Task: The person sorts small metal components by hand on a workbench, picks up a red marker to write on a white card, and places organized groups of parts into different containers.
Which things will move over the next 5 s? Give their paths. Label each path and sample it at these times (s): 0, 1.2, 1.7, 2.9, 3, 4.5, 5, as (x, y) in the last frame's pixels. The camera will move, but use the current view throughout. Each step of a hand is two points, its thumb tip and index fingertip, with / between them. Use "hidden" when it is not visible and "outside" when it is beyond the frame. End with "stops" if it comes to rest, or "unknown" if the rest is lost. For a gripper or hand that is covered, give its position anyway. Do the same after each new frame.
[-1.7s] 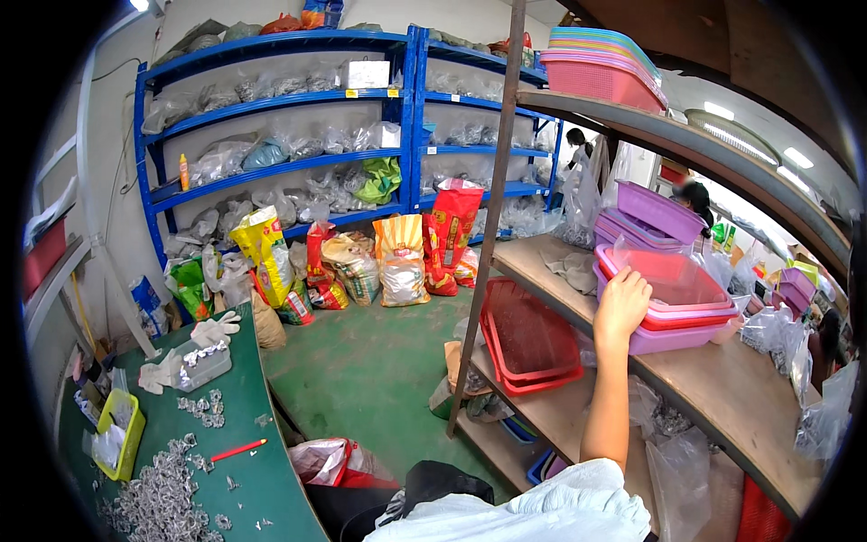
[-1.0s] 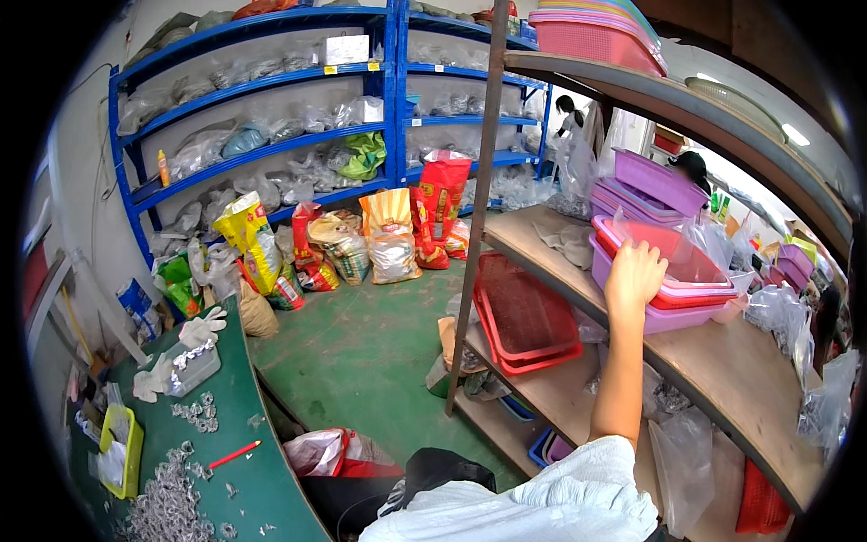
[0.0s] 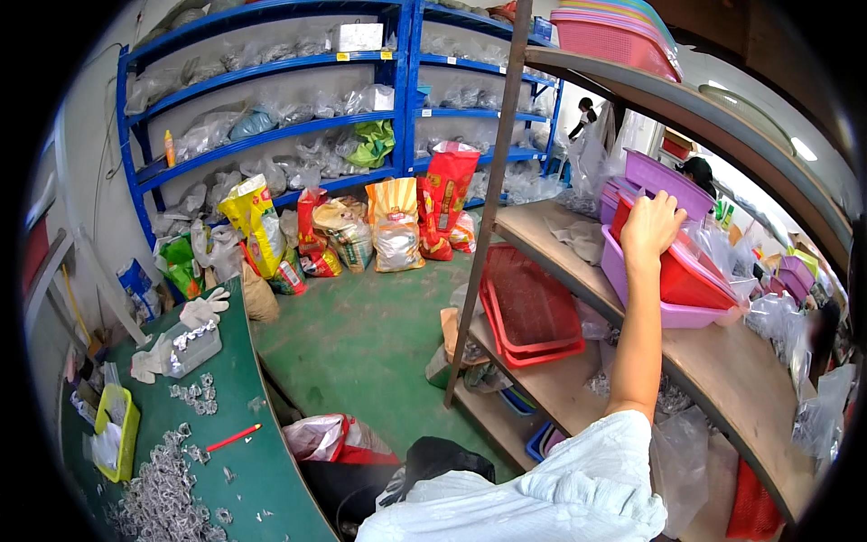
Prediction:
white card: hidden hidden hidden hidden hidden (286, 521) (298, 508)
left hand: outside outside outside outside outside (319, 540)/outside (318, 513)/(304, 510)
right hand: (640, 209)/(642, 210) (251, 439)/(246, 435) (128, 450)/(123, 448) (109, 448)/(108, 445) (110, 450)/(109, 447) (287, 493)/(280, 502) (238, 438)/(231, 433)

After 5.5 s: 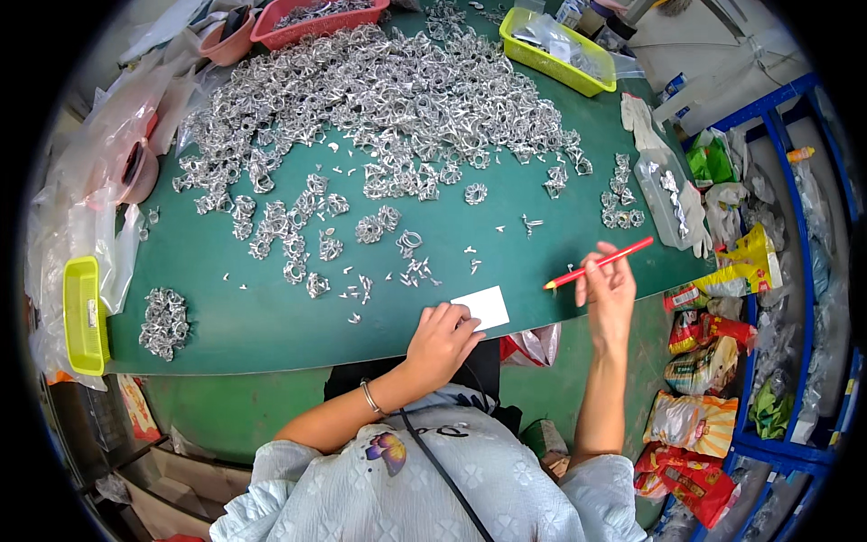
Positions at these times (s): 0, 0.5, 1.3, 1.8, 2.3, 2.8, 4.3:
red marker: (599, 263) (547, 307) (542, 332) (532, 333) (536, 327) (529, 324) (536, 318)
left hand: (478, 339)/(479, 324) (470, 340)/(475, 329) (468, 352)/(477, 329) stops
right hand: (593, 260)/(598, 248) (552, 291)/(531, 289) (490, 301)/(498, 314) (481, 301)/(491, 316) (481, 297)/(491, 310) (474, 297)/(483, 309) (483, 291)/(493, 310)

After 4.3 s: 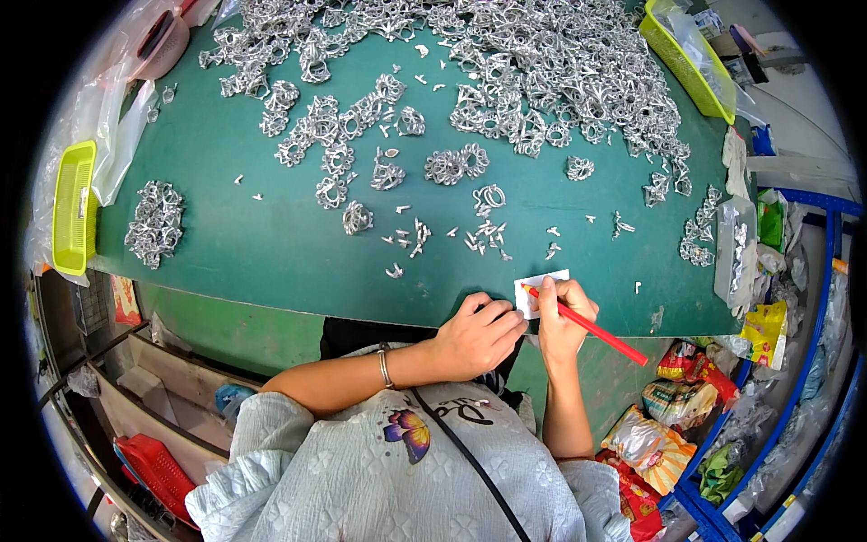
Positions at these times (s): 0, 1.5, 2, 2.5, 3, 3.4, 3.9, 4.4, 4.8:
red marker: (585, 324) (539, 365) (653, 365) (704, 176) (694, 149) (709, 116) (694, 137) (713, 146) (713, 146)
white card: (542, 293) (545, 316) (692, 323) (736, 159) (704, 138) stops
left hand: (509, 340)/(523, 323) (518, 315)/(526, 286) (421, 272)/(428, 262) (381, 269)/(386, 262) (386, 269)/(386, 262) (387, 268)/(388, 262) (386, 268)/(391, 262) (404, 271)/(407, 262) (400, 265)/(386, 223)
right hand: (545, 278)/(547, 301) (540, 333)/(548, 322) (673, 332)/(682, 333) (724, 171)/(726, 168) (702, 150)/(704, 154) (702, 139)/(712, 145) (706, 157)/(705, 156) (694, 149)/(702, 150) (462, 206)/(471, 150)

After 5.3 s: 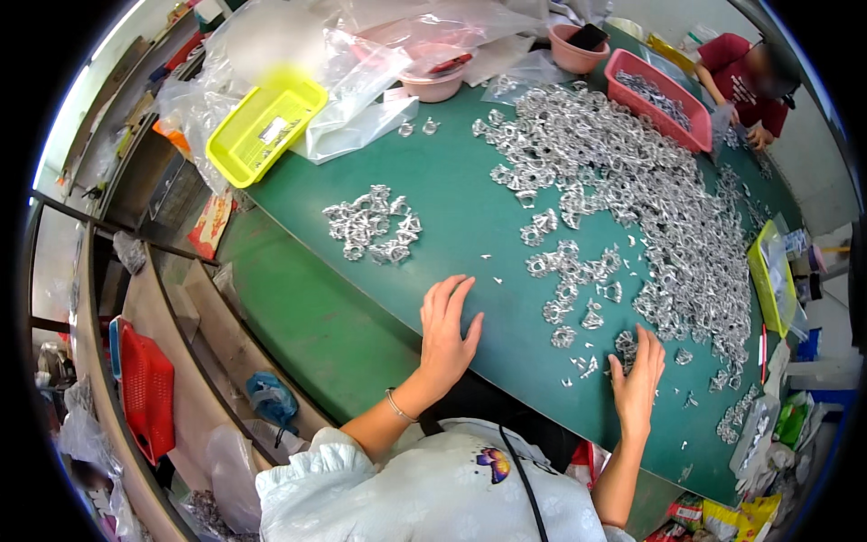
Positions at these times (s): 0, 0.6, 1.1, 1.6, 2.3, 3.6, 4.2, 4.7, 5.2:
silver metal crown-shaped part: hidden (584, 349) (576, 368) (572, 363) (519, 357) (501, 379) (528, 380) (519, 382) (506, 370)
silver metal crown-shaped part: hidden hidden (567, 330) (567, 330) (581, 340) (507, 371) (537, 376) (530, 374) (511, 363)
silver metal crown-shaped part: hidden hidden (556, 309) (556, 309) (556, 309) (570, 324) (576, 361) (551, 352) (521, 352)
silver metal crown-shaped part: hidden hidden (564, 290) (564, 290) (564, 290) (564, 290) (564, 290) (564, 290) (578, 315)
left hand: (483, 321)/(478, 284) (556, 376)/(565, 330) (561, 379)/(576, 357) (561, 358)/(589, 346) (522, 336)/(543, 328) (517, 343)/(531, 357) (563, 394)/(568, 341) (545, 353)/(557, 345) (519, 333)/(531, 337)
right hand: (614, 361)/(639, 327) (603, 345)/(589, 330) (572, 390)/(593, 358) (574, 389)/(589, 360) (586, 346)/(586, 324) (573, 328)/(570, 326) (585, 374)/(566, 357) (582, 350)/(577, 342) (585, 310)/(578, 309)

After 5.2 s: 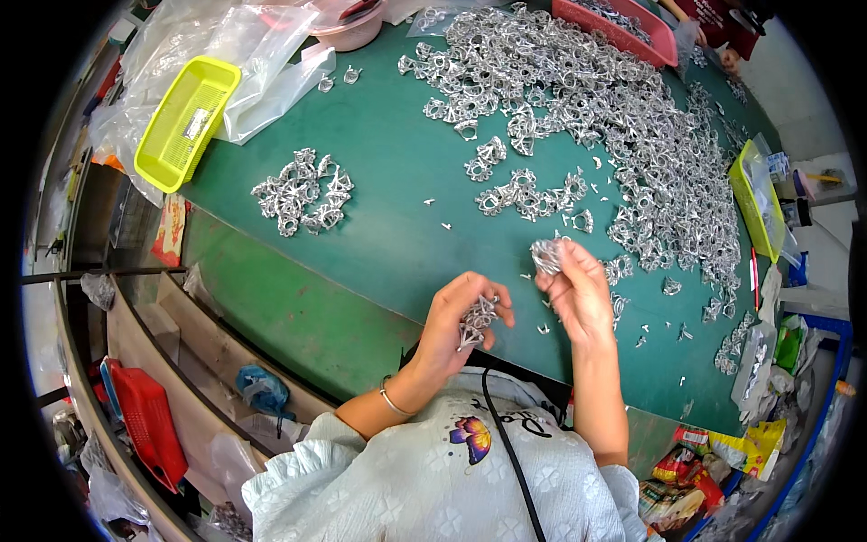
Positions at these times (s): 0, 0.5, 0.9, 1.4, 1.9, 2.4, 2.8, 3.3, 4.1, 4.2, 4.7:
silver metal crown-shaped part: (471, 331) (490, 321) (500, 335) (465, 272) hidden hidden hidden hidden hidden hidden hidden
silver metal crown-shaped part: (477, 320) (492, 313) (509, 323) (470, 267) hidden hidden hidden hidden hidden hidden hidden
silver metal crown-shaped part: (484, 309) (498, 304) (519, 308) (481, 265) hidden hidden hidden hidden hidden hidden hidden
silver metal crown-shaped part: (547, 256) (549, 298) (528, 294) (492, 261) hidden hidden hidden hidden hidden hidden hidden
silver metal crown-shaped part: (605, 272) (605, 272) (605, 272) (615, 270) (577, 279) (560, 295) (565, 325) (561, 313) (358, 210) stops
silver metal crown-shaped part: (620, 267) (620, 267) (620, 267) (632, 277) (599, 285) (586, 304) (587, 323) (576, 309) (376, 205) stops
left hand: (479, 286)/(495, 288) (531, 325)/(524, 288) (530, 300)/(541, 281) (489, 267)/(490, 238) (383, 201)/(369, 179) (551, 315)/(558, 269) (555, 338)/(570, 295) (536, 292)/(569, 287) (380, 227)/(380, 202) (382, 227)/(382, 203) (369, 221)/(369, 206)
right hand: (555, 249)/(547, 249) (555, 294)/(543, 289) (595, 293)/(592, 285) (624, 282)/(639, 268) (593, 293)/(597, 264) (575, 322)/(597, 292) (580, 330)/(607, 316) (592, 320)/(580, 306) (582, 231)/(586, 207) (583, 231)/(585, 208) (573, 240)/(583, 213)

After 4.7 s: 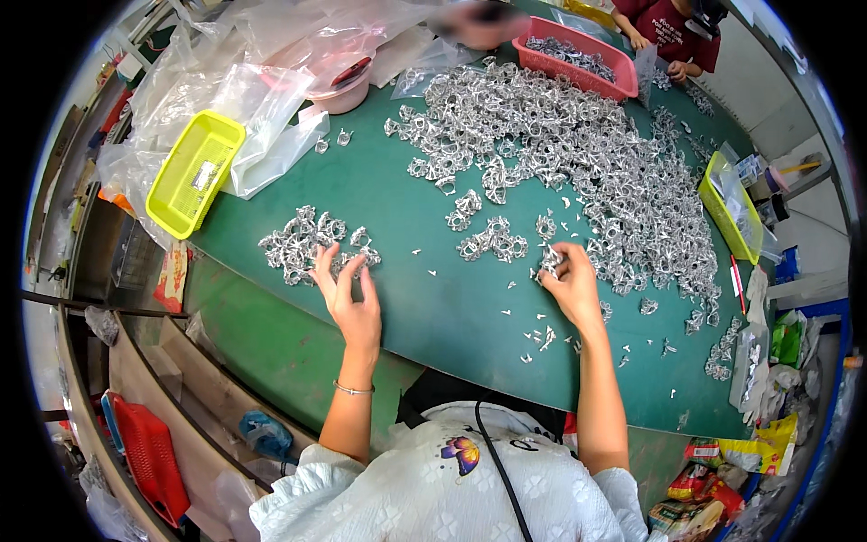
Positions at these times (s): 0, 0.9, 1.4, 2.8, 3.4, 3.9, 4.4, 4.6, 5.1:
silver metal crown-shaped part: (546, 270) (516, 331) (500, 333) (508, 341) (509, 355) (483, 321) (220, 169) hidden hidden
silver metal crown-shaped part: (554, 257) (545, 336) (540, 351) (536, 359) (540, 371) (542, 349) (532, 352) (544, 343) (533, 343)
left hand: (364, 271)/(363, 258) (495, 328)/(501, 319) (494, 330)/(508, 324) (501, 345)/(521, 338) (504, 361)/(522, 345) (480, 327)/(486, 314) (227, 169)/(230, 161) (281, 136)/(281, 128) (525, 366)/(533, 314)
right hand: (547, 276)/(555, 250) (560, 329)/(534, 318) (529, 362)/(551, 327) (529, 367)/(549, 334) (530, 375)/(553, 351) (537, 357)/(552, 332) (527, 360)/(535, 342) (538, 354)/(548, 332) (529, 358)/(575, 314)

